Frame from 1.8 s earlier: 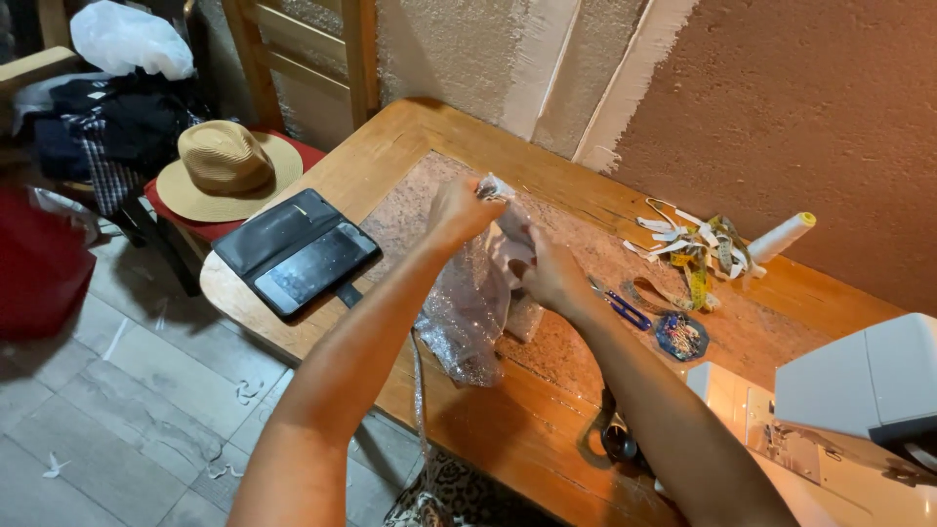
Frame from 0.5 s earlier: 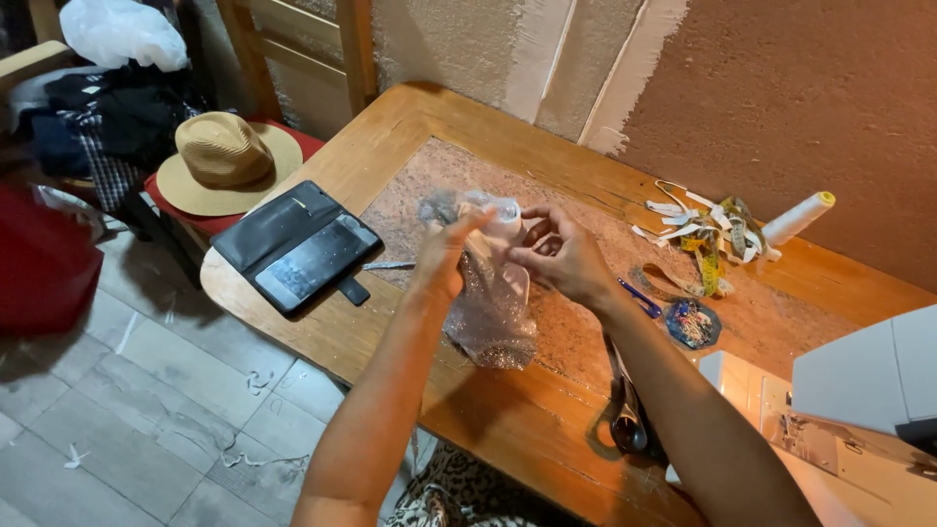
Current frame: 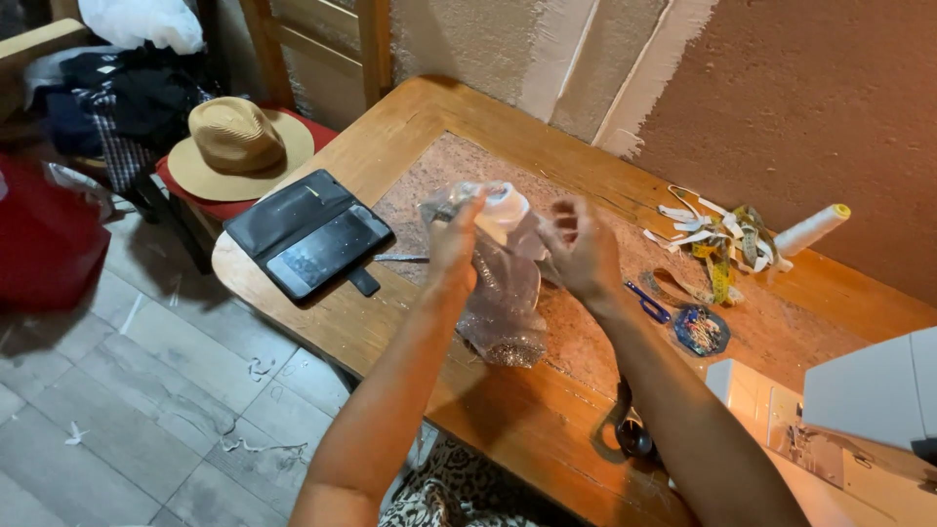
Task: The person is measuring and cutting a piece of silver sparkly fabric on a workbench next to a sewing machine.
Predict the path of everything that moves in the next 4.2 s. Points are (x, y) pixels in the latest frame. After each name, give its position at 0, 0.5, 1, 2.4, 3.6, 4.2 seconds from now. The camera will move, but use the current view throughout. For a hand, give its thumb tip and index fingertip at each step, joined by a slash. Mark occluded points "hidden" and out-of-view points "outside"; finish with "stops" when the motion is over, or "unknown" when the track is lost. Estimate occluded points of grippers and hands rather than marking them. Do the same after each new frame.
silver sparkly fabric garment with white lining and straps: (501, 281) (506, 246) (541, 231) (571, 186) (682, 81) (676, 130)
left hand: (484, 191)/(464, 209) (632, 150)/(547, 154) (533, 131)/(500, 166) (514, 259)/(515, 262) (626, 235)/(604, 198) (486, 123)/(498, 112)
right hand: (538, 230)/(552, 211) (558, 157)/(557, 163) (635, 156)/(629, 154) (694, 68)/(683, 66) outside (927, 22)/(922, 7)

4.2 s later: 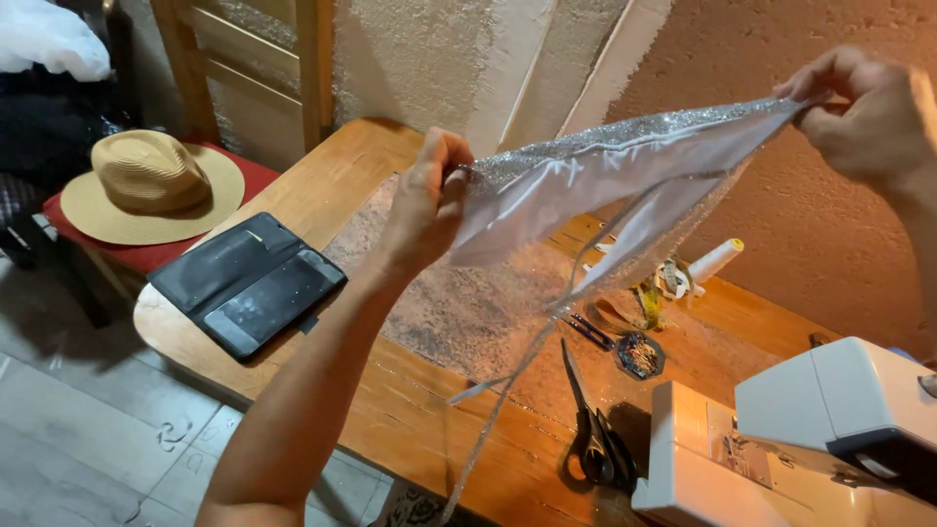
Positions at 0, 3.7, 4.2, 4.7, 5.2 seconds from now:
silver sparkly fabric garment with white lining and straps: (622, 187) (678, 226) (688, 231) (715, 238) (580, 251)
left hand: (454, 178)/(466, 169) (560, 255)/(555, 228) (598, 334)/(585, 316) (609, 336)/(597, 304) (495, 188)/(484, 183)

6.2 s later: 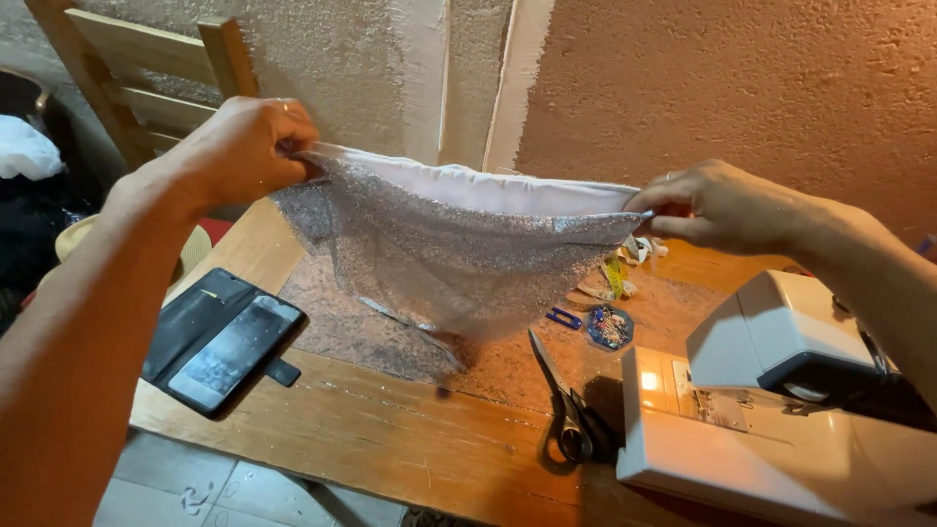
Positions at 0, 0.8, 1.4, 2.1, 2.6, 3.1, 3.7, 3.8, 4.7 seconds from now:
silver sparkly fabric garment with white lining and straps: (454, 242) (462, 237) (484, 259) (517, 253) (490, 264) (515, 241) (489, 226) (485, 215) (505, 140)
left hand: (300, 171)/(290, 175) (325, 180)/(317, 170) (332, 211)/(323, 205) (344, 209)/(317, 205) (353, 217)/(346, 205) (334, 208)/(350, 191) (315, 175)/(319, 164) (302, 160)/(316, 150) (218, 47)/(237, 30)
right hand: (644, 229)/(620, 221) (645, 208)/(639, 208) (662, 198)/(652, 190) (683, 194)/(671, 182) unknown

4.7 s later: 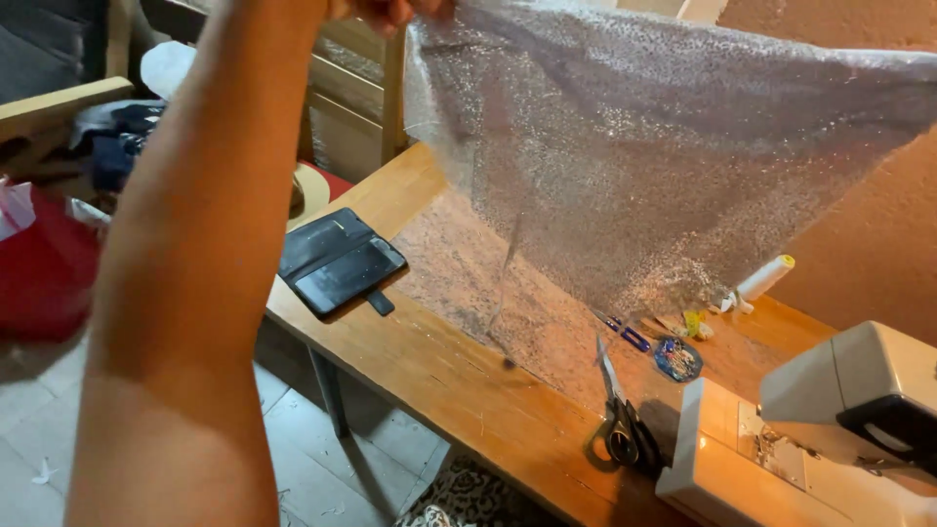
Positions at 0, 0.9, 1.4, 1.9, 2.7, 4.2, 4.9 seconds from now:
silver sparkly fabric garment with white lining and straps: (637, 154) (577, 159) (579, 150) (469, 334) (469, 332) (478, 318) (470, 322)
left hand: (439, 26)/(455, 17) (432, 47)/(443, 43) unknown
right hand: (922, 62)/(911, 63) (818, 106)/(811, 106) (765, 154)/(765, 146) (561, 397)/(567, 395) (539, 357)/(545, 363) (564, 385)/(555, 370) (564, 390)/(568, 368)

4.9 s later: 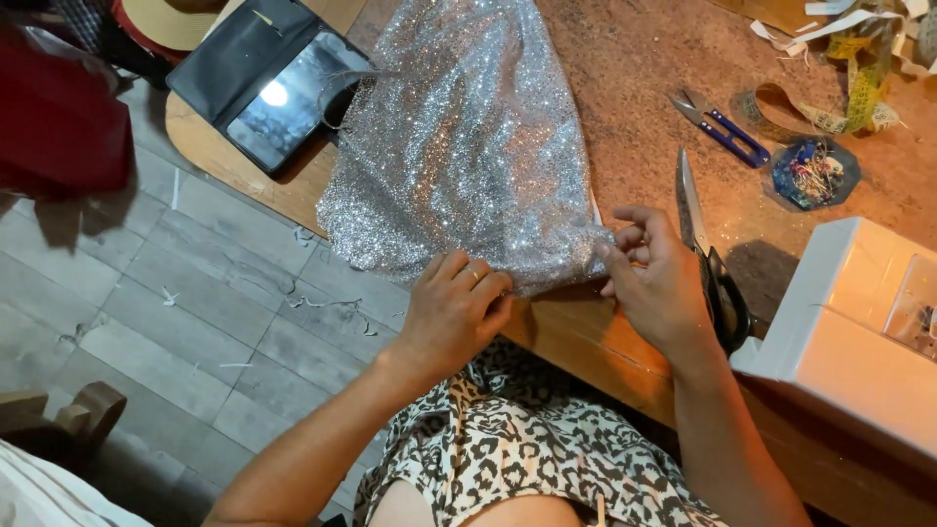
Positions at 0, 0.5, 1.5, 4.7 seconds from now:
silver sparkly fabric garment with white lining and straps: (466, 158) (465, 160) (466, 188) (488, 158)
left hand: (514, 291)/(505, 286) (516, 305)/(501, 314) (463, 37)/(450, 26) (437, 16)/outside
right hand: (610, 248)/(620, 214) (587, 276)/(591, 259) (540, 329)/(540, 315) (515, 327)/(507, 305)

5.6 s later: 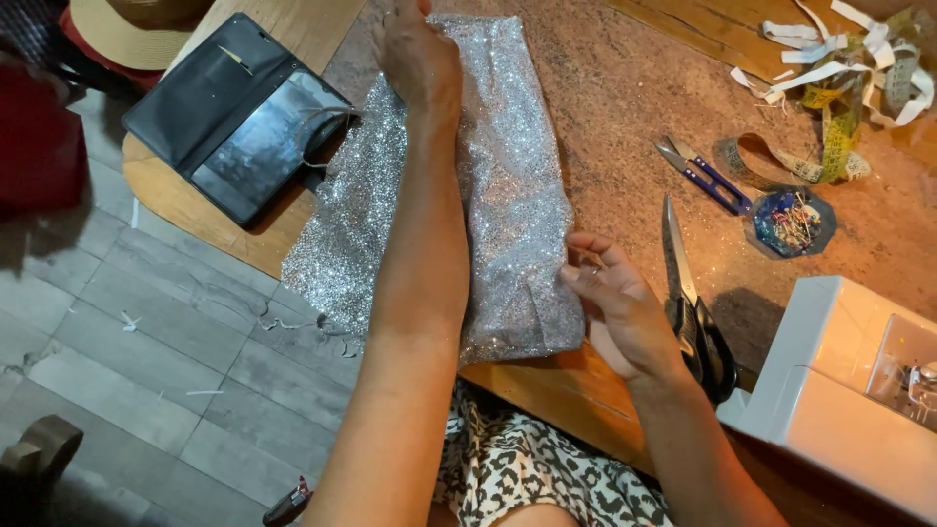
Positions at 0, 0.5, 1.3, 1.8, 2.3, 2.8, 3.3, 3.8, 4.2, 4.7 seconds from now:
silver sparkly fabric garment with white lining and straps: (471, 205) (470, 200) (445, 211) (452, 210) (511, 187) (511, 164) (510, 171) (497, 169) (494, 184) (496, 178)
left hand: (430, 36)/(426, 6) (431, 39)/(430, 10) outside (405, 11)/outside (397, 11)/(395, 1) (393, 18)/outside (402, 25)/outside (429, 272)/(429, 265) (408, 303)/(397, 282) (541, 251)/(547, 202)
right hand: (567, 275)/(573, 242) (575, 263)/(573, 210) (525, 256)/(505, 192) (545, 245)/(551, 198) (690, 130)/(707, 89) outside/(918, 56) (770, 89)/(767, 22) (638, 131)/(639, 159) (636, 158)/(660, 160) (577, 336)/(575, 326)

